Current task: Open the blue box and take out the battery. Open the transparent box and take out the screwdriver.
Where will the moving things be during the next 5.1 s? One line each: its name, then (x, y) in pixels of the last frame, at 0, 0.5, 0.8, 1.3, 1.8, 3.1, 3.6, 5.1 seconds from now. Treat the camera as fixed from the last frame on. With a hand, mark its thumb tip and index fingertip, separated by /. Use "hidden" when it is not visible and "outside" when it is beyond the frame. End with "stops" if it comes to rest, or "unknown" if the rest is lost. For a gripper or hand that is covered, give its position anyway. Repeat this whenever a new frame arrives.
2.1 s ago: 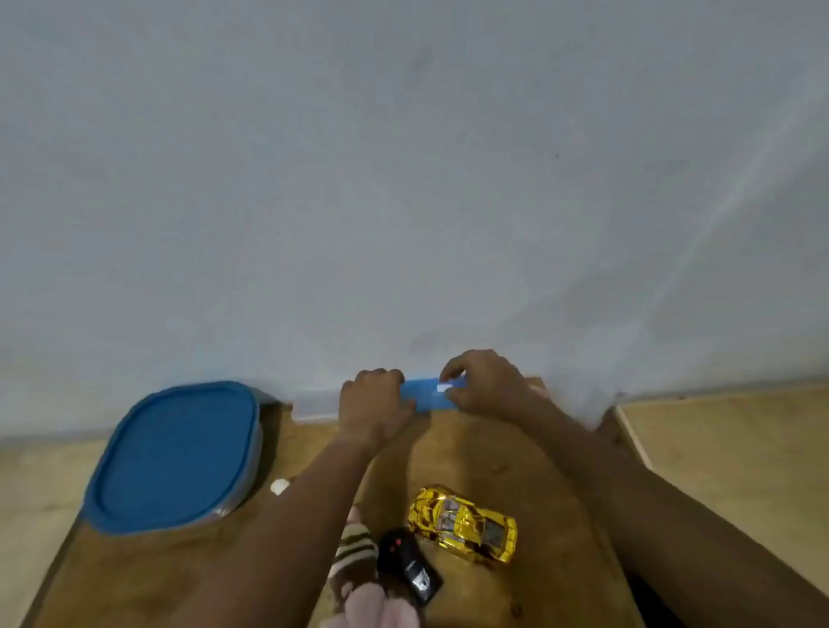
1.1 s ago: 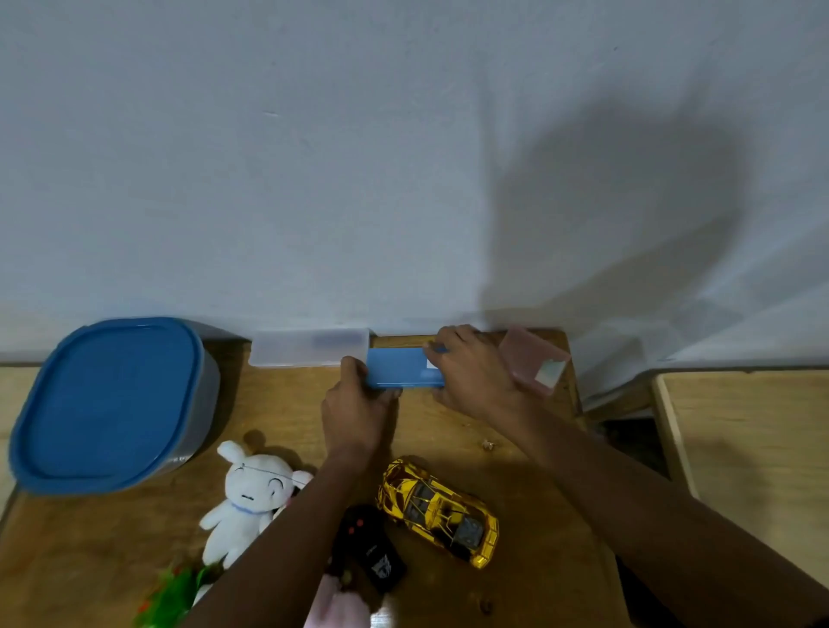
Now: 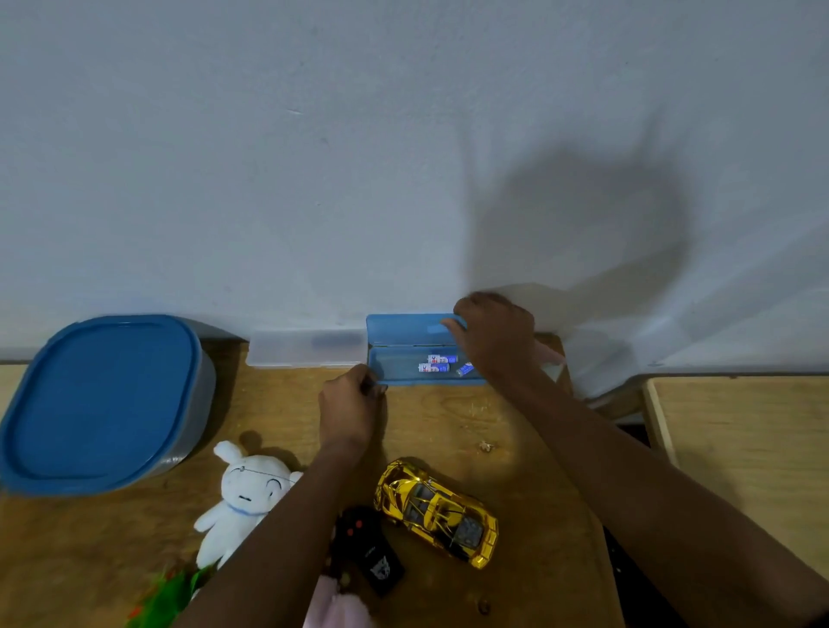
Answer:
blue and white battery: (433, 368) (433, 368) (433, 368) (431, 363) (428, 368) (423, 401) (427, 404) hidden
blue and white battery: (443, 359) (443, 359) (443, 359) hidden hidden (431, 391) (435, 381) (435, 381)
blue and white battery: (466, 369) (464, 361) (462, 365) hidden hidden hidden (456, 387) hidden
left hand: (378, 385)/(375, 378) (403, 384)/(381, 381) (396, 381)/(379, 383) (396, 381)/(380, 381) (395, 381)/(381, 381) (396, 380)/(380, 382) (396, 380)/(381, 381) (329, 378)/(294, 344)
right hand: (450, 333)/(465, 331) (479, 362)/(456, 358) (467, 362)/(451, 354) (447, 364)/(437, 367) (454, 359)/(448, 368) (436, 397)/(439, 390) (446, 393)/(447, 373) (397, 369)/(398, 346)

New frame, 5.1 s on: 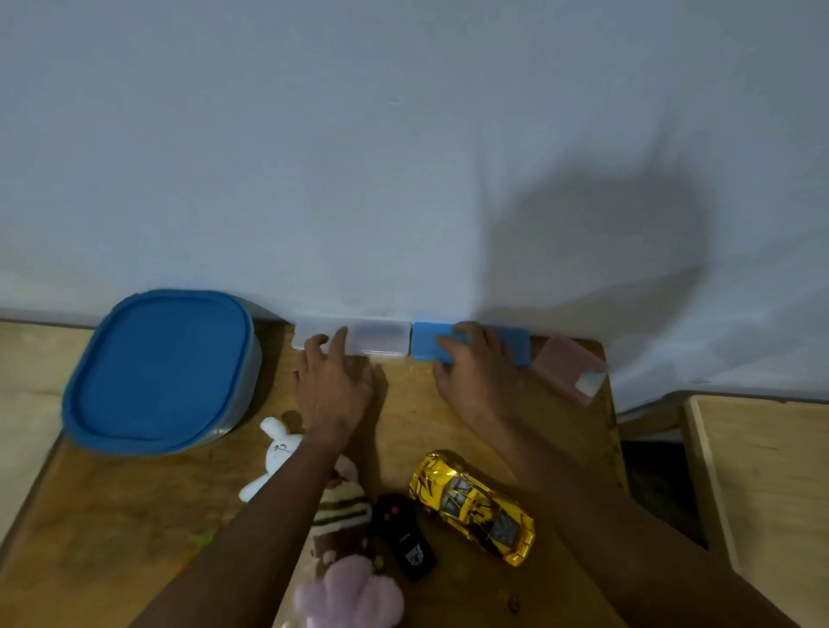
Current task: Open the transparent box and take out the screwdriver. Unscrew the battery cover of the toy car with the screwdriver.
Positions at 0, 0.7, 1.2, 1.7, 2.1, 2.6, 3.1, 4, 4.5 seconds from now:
transparent plastic box: (352, 337) (340, 335) (335, 345) (341, 345) (345, 345) (345, 342) (345, 346) (344, 354) (344, 354)
black-handled screwdriver: hidden hidden hidden (348, 343) (348, 343) (354, 343) (368, 343) (514, 503) (490, 595)
gold toy car: (471, 508) (471, 508) (471, 508) (471, 508) (471, 508) (471, 508) (471, 508) (463, 511) (457, 540)
left hand: (372, 366)/(341, 330) (330, 353)/(287, 321) (328, 360)/(275, 324) (328, 367)/(309, 355) (329, 367)/(309, 355) (329, 359)/(310, 353) (337, 364)/(315, 348) (493, 526)/(448, 480) (462, 533)/(443, 508)
right hand: (440, 363)/(441, 340) (365, 365)/(362, 354) (352, 362)/(355, 359) (383, 334)/(372, 333) (363, 338)/(364, 336) (366, 341)/(369, 343) (373, 349)/(378, 344) (512, 517)/(515, 507) (484, 595)/(489, 580)

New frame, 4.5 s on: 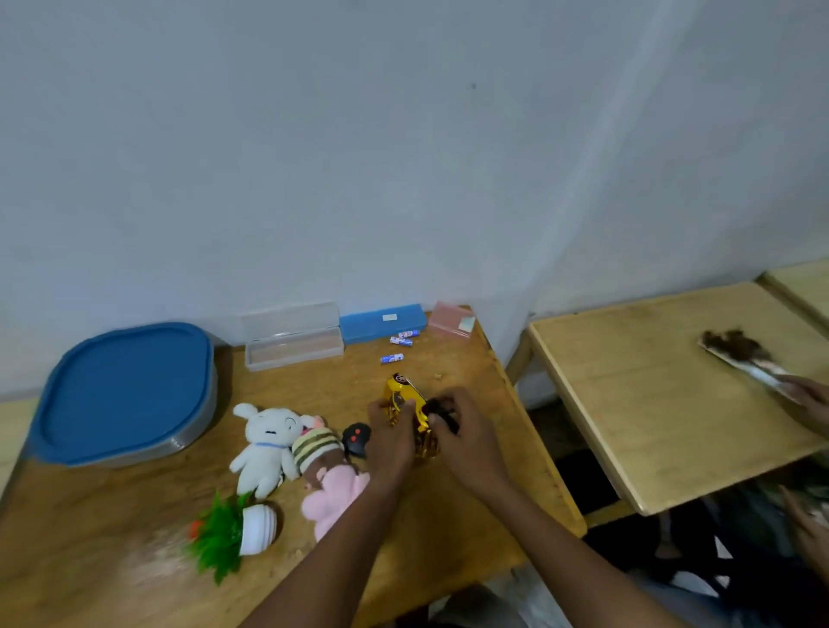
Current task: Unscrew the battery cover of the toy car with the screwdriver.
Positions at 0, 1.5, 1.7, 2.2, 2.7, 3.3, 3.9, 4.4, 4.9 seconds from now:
black-handled screwdriver: (435, 408) (435, 313) (437, 314) (445, 313) (439, 308) (450, 298) (450, 305) (447, 313) (444, 311)
gold toy car: (411, 414) (382, 334) (386, 336) (393, 334) (393, 337) (403, 347) (406, 360) stops
left hand: (411, 396)/(396, 400) (377, 313)/(398, 323) (378, 311)/(391, 320) (394, 317)/(392, 303) (396, 314)/(391, 299) (398, 318)/(403, 320) (401, 332)/(408, 336) stops
right hand: (433, 414)/(433, 403) (435, 311)/(427, 310) (434, 309)/(426, 309) (441, 306)/(433, 305) (429, 311)/(417, 299) (437, 301)/(429, 273) (441, 286)/(437, 282) (439, 284)/(440, 286) (438, 285)/(431, 284)

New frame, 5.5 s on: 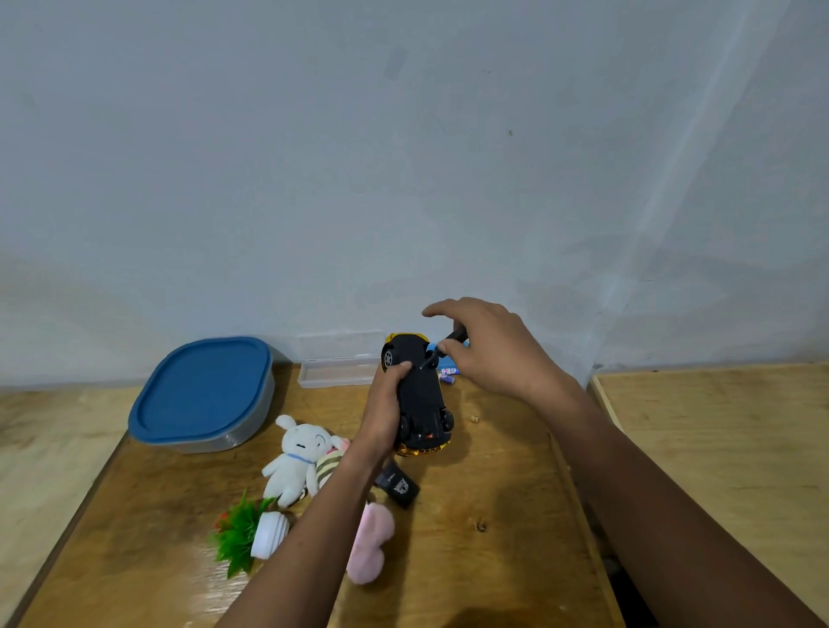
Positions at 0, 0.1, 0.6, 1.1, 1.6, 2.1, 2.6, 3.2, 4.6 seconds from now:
left hand: (410, 364)/(420, 370) (413, 363)/(421, 370) (408, 362)/(419, 370) (407, 364)/(418, 368) (411, 365)/(420, 369) (411, 373)/(418, 367) (412, 376)/(415, 365) (420, 375)/(420, 362) (423, 377)/(424, 365)
right hand: (443, 341)/(422, 313) (446, 347)/(421, 317) (443, 346)/(422, 307) (441, 349)/(416, 313) (445, 355)/(422, 328) (444, 346)/(435, 352) (441, 339)/(459, 362) (444, 327)/(443, 337) (433, 347)/(421, 313)

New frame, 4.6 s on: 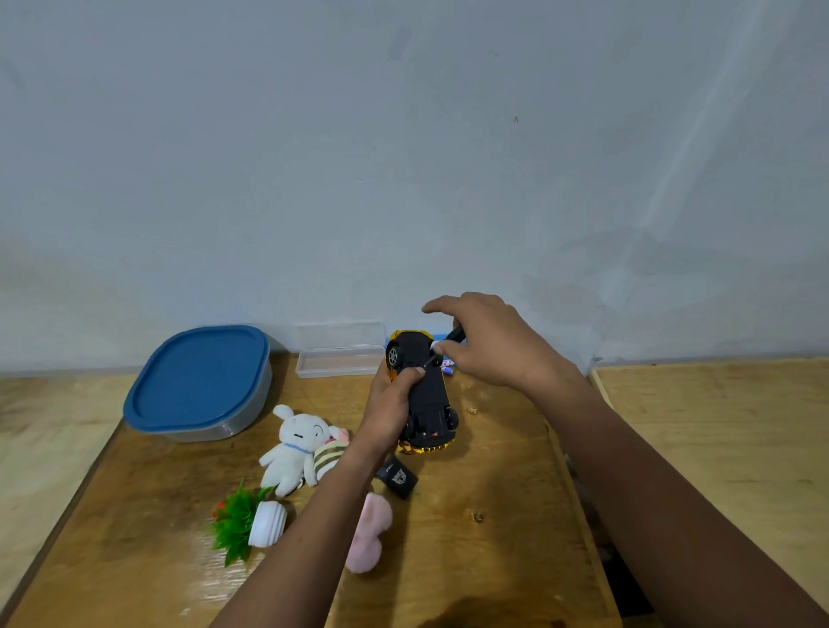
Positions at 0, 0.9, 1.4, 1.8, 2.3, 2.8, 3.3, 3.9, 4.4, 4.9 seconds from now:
right hand: (435, 339)/(423, 304) (441, 341)/(419, 305) (439, 344)/(420, 305) (448, 342)/(415, 306) (438, 338)/(423, 308) (441, 331)/(420, 301) (441, 321)/(429, 307) (456, 346)/(417, 300) (461, 346)/(441, 340) (462, 352)/(441, 349)

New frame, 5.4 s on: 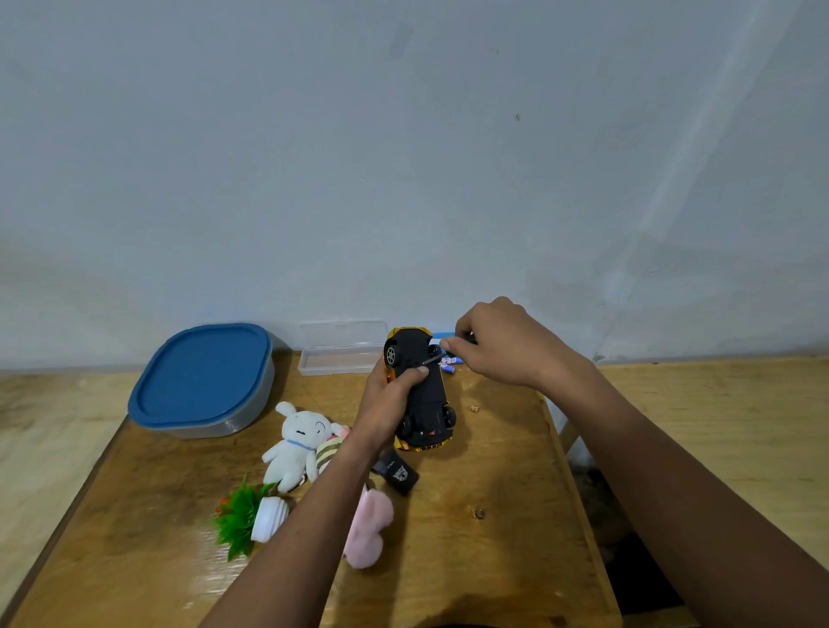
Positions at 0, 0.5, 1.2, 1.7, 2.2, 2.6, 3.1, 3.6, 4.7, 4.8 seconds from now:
black-handled screwdriver: (451, 351) (449, 353) (443, 341) (443, 339) (442, 339) (446, 345) (445, 342) (445, 348) (462, 364) (462, 365)
gold toy car: (418, 387) (419, 395) (416, 390) (415, 386) (417, 387) (418, 389) (416, 390) (417, 391) (431, 402) (432, 404)
left hand: (424, 372)/(419, 354) (429, 383)/(423, 369) (426, 379)/(420, 362) (424, 375)/(417, 357) (427, 375)/(418, 358) (426, 377)/(418, 361) (426, 378)/(418, 361) (425, 380)/(418, 365) (439, 397)/(441, 379) (441, 402)/(442, 383)
right hand: (445, 337)/(478, 360) (439, 344)/(464, 359) (445, 340)/(433, 335) (445, 338)/(423, 318) (452, 336)/(419, 313) (439, 319)/(435, 321) (438, 327)/(424, 316) (440, 335)/(433, 336) (438, 377)/(438, 373) (439, 379)/(438, 377)

